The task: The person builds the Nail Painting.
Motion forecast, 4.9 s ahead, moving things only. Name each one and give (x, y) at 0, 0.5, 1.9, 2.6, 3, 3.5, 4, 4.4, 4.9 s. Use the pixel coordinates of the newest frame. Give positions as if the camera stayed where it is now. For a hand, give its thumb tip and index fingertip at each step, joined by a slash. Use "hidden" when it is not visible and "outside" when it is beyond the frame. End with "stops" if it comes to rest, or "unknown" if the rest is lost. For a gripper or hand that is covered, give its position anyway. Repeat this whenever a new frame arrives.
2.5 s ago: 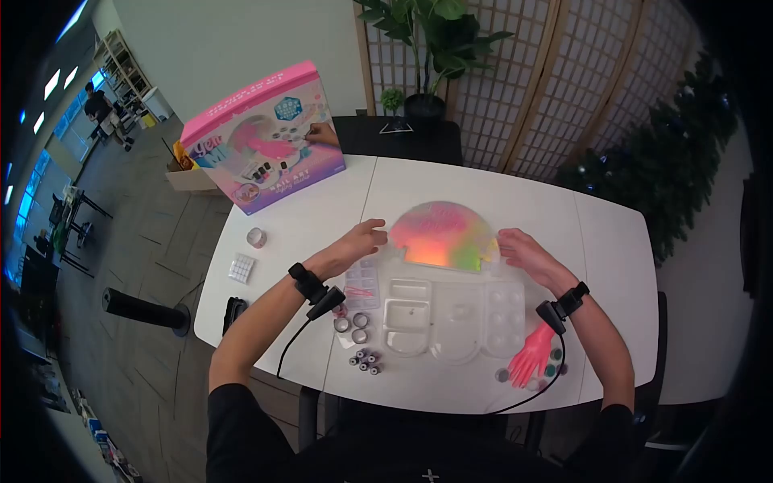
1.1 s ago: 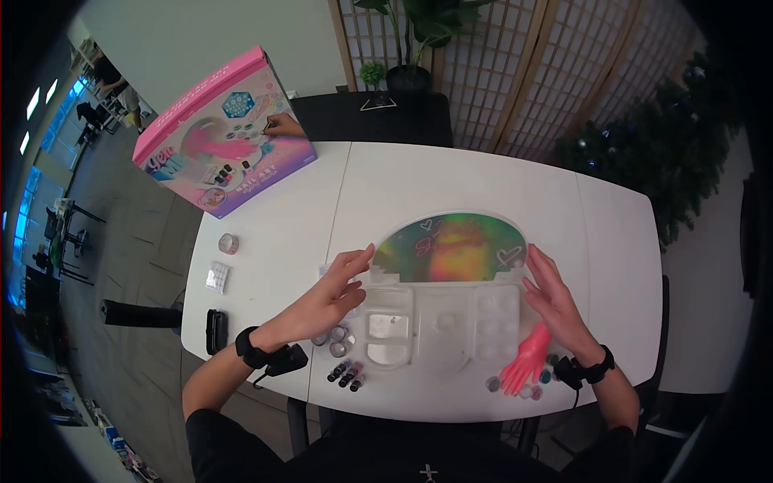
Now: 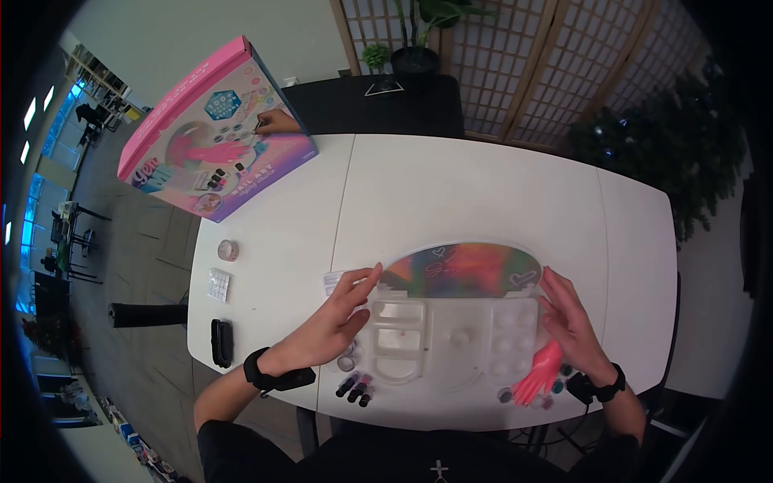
holographic semicircular lid: (460, 269) (460, 283) (457, 291) stops
small pink nail file: (342, 314) (342, 314) (342, 314) (342, 314) (342, 314) (342, 314) (342, 314) (345, 310) (376, 337)
left hand: (365, 315)/(386, 264) (360, 328)/(383, 279) (377, 304)/(383, 291) (376, 297)/(377, 288) (379, 297)/(378, 288) (378, 297)/(377, 289) (322, 317)/(325, 310) (328, 313)/(327, 306) (359, 342)/(355, 333)
right hand: (546, 319)/(544, 269) (544, 321)/(543, 274) (541, 309)/(536, 280) (544, 298)/(543, 289) (542, 300)/(540, 292) (543, 303)/(543, 294) (551, 351)/(553, 325) (506, 403)/(504, 386) (419, 358)/(427, 351)

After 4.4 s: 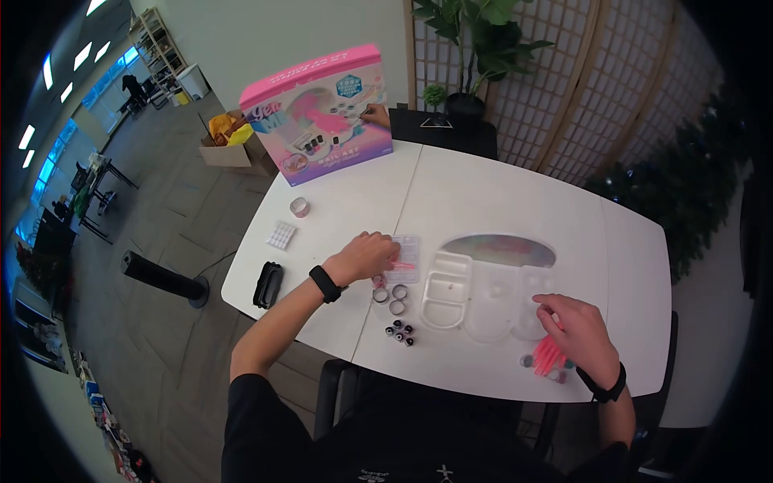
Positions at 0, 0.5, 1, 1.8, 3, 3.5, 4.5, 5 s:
small pink nail file: (403, 264) (435, 274) (447, 272) (448, 261) (453, 257) (460, 261) (460, 261) hidden
clear pack of false nails: (403, 257) (403, 257) (403, 257) (403, 257) (403, 257) (403, 260) (444, 230) (464, 242)
left hand: (388, 265)/(388, 260) (420, 278)/(417, 272) (434, 272)/(430, 271) (434, 268)/(427, 244) (441, 266)/(436, 250) (409, 250)/(392, 227) (458, 240)/(433, 207) (473, 253)/(453, 224)
right hand: (543, 314)/(539, 300) (472, 285)/(480, 276) (477, 281)/(473, 273) (478, 274)/(473, 264) (473, 276)/(467, 271) (473, 300)/(463, 289) (475, 303)/(472, 288) (467, 311)/(465, 293)

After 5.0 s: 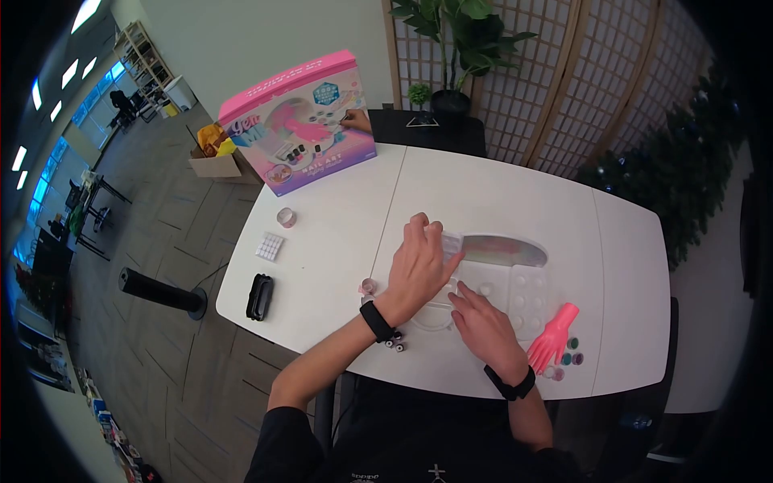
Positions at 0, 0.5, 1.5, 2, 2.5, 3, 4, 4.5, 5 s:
blue nail sticker roll: (369, 302) (369, 302) (369, 302) (369, 302) (367, 304) (402, 335) (457, 353) (460, 357) (462, 364)
left hand: (458, 256)/(435, 229) (427, 246)/(416, 231) (427, 251)/(422, 248) (356, 309)/(361, 298) (365, 316)/(366, 308) (395, 351)/(400, 343) (449, 364)/(454, 360) (452, 370)/(454, 360) (457, 375)/(457, 372)
right hand: (456, 315)/(453, 296) (458, 308)/(458, 286) (457, 313)/(454, 291) (458, 314)/(455, 296) (469, 336)/(462, 323) (433, 367)/(424, 351) (462, 366)/(458, 348) (464, 367)/(458, 361) (468, 374)/(465, 366)

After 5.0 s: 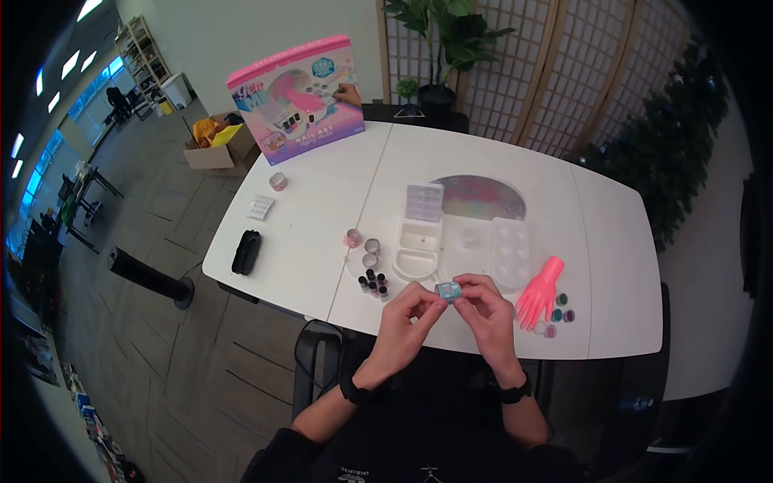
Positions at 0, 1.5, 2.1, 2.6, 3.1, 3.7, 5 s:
blue nail sticker roll: (448, 291) (447, 298) (451, 303) (458, 306) (450, 303) (448, 305) (442, 295)
right hand: (454, 302)/(451, 294) (448, 313)/(451, 305) (451, 308)/(454, 301) (465, 298)/(459, 304) (458, 312)/(452, 310) (452, 315)/(451, 308) (446, 309)/(449, 288)

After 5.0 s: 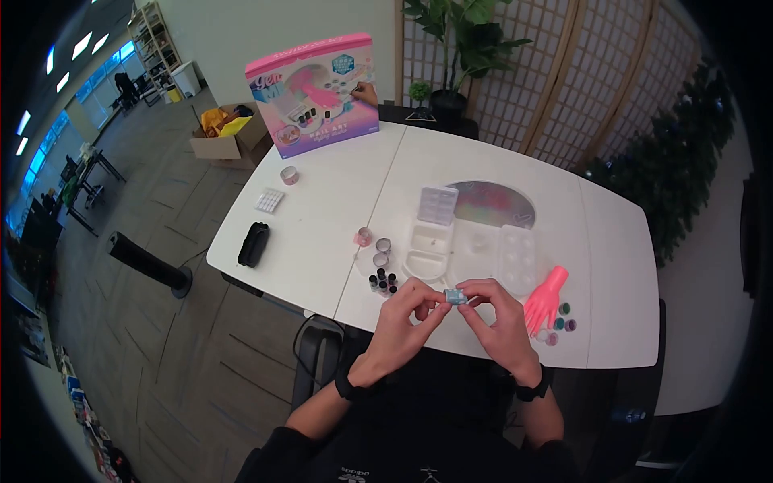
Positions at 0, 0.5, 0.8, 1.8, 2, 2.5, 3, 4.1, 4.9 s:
blue nail sticker roll: (455, 297) (445, 290) (439, 249) (417, 238) stops
pink nail sticker roll: (364, 237) (364, 237) (364, 237) (364, 237) (364, 237) (364, 237) (363, 236) (399, 267) (452, 313)
left hand: (446, 307)/(443, 304) (436, 294)/(437, 296) (409, 282)/(411, 269) (358, 269)/(364, 259) (356, 266)/(363, 258) (340, 241)/(345, 229) (356, 242)/(363, 234) (398, 276)/(404, 259) (441, 327)/(441, 307)
right hand: (459, 310)/(463, 290) (450, 303)/(453, 286) (447, 255)/(449, 244) (424, 238)/(432, 244) (428, 238)/(433, 244) (428, 234)/(431, 237) (430, 230)/(431, 230) (414, 288)/(410, 269) (454, 327)/(461, 317)

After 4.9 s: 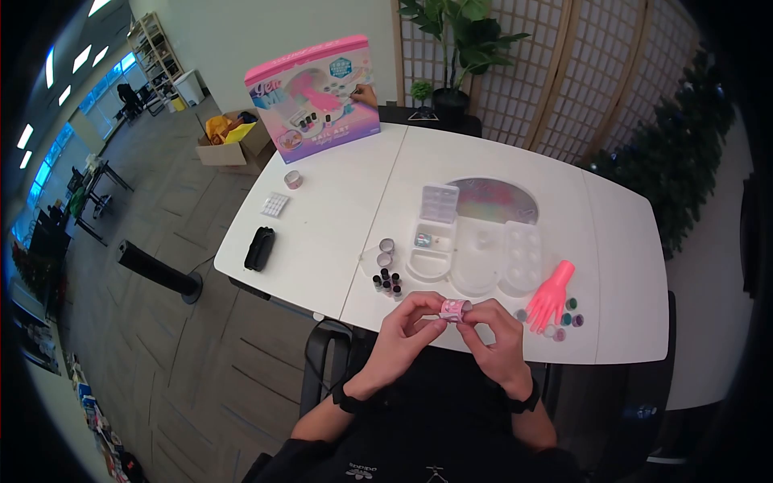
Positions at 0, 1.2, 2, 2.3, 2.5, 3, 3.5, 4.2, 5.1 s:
left hand: (443, 324)/(442, 305) (431, 316)/(434, 323) (444, 332)/(442, 317) (444, 326)/(439, 319) (439, 322)/(438, 318) (447, 332)/(443, 319) (443, 324)/(440, 323) (436, 321)/(438, 321) (439, 318)/(440, 309)
right hand: (456, 325)/(462, 315) (444, 336)/(450, 322) (451, 328)/(455, 312) (456, 327)/(454, 313) (455, 330)/(451, 313) (453, 321)/(457, 315) (454, 328)/(457, 317) (449, 332)/(449, 321) (454, 321)/(449, 308)

